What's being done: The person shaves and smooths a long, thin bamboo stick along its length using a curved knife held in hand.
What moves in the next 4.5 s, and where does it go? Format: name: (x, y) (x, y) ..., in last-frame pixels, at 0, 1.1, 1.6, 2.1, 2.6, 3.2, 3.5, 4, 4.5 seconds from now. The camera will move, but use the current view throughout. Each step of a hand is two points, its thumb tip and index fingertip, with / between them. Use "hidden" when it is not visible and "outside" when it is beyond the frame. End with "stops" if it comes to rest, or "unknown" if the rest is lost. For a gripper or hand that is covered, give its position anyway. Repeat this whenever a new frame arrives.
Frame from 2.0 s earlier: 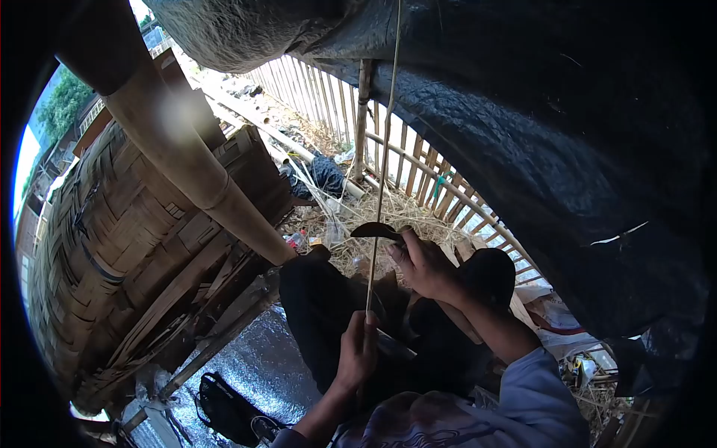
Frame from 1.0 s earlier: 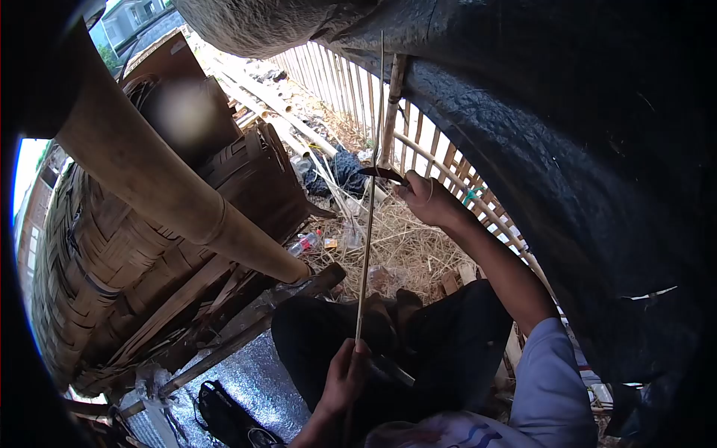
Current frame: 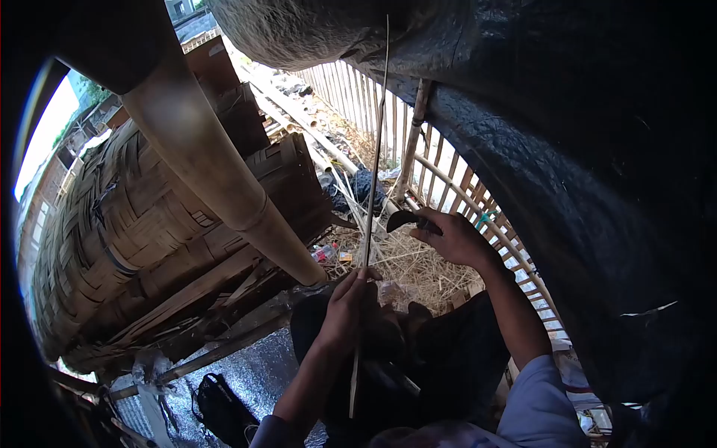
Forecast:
long thin bamboo stick: (370, 218) (375, 197) (381, 207) (372, 201) (376, 206) (374, 201) (377, 211) (376, 220) (375, 217)
curved knife with wooden handle: (439, 230) (428, 260) (444, 231) (428, 267) (427, 262) (435, 263) (427, 266) (427, 265) (456, 221)
left hand: (364, 275)/(378, 277) (376, 266)/(385, 276) (380, 275)/(380, 286) (373, 271)/(383, 275) (378, 273)/(383, 272) stops
right hand: (410, 234)/(417, 217) (397, 258)/(408, 251) (415, 223)/(428, 219) (394, 264)/(407, 256) (393, 259)/(406, 250) (404, 257)/(418, 252) (394, 265)/(408, 257) (393, 260)/(409, 256) (432, 210)/(443, 205)

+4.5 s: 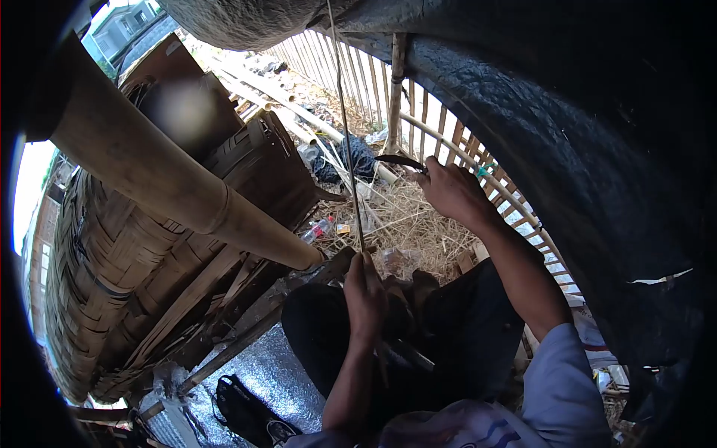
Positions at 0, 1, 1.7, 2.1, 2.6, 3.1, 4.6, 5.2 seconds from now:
long thin bamboo stick: (354, 190) (350, 189) (357, 198) (361, 200) (361, 199) (358, 202) stops
curved knife with wooden handle: (448, 183) (422, 241) (426, 236) (430, 239) (433, 235) (433, 238) (427, 234) (437, 227)
right hand: (418, 174)/(431, 167) (386, 252)/(402, 238) (392, 245)/(408, 232) (394, 246)/(412, 234) (396, 239)/(414, 228) (396, 243)/(413, 230) (394, 229)/(412, 225) (401, 230)/(419, 220)

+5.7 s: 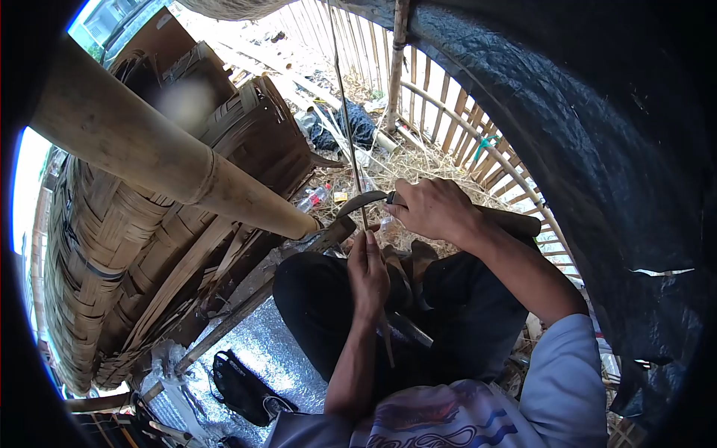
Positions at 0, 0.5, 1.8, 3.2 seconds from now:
long thin bamboo stick: (356, 174) (345, 173) (348, 184) (344, 188)
curved knife with wooden handle: (431, 206) (470, 172) (423, 207) (418, 206)
right hand: (390, 208)/(409, 198) (439, 162)/(454, 159) (381, 211)/(399, 200) (380, 214)/(396, 201)

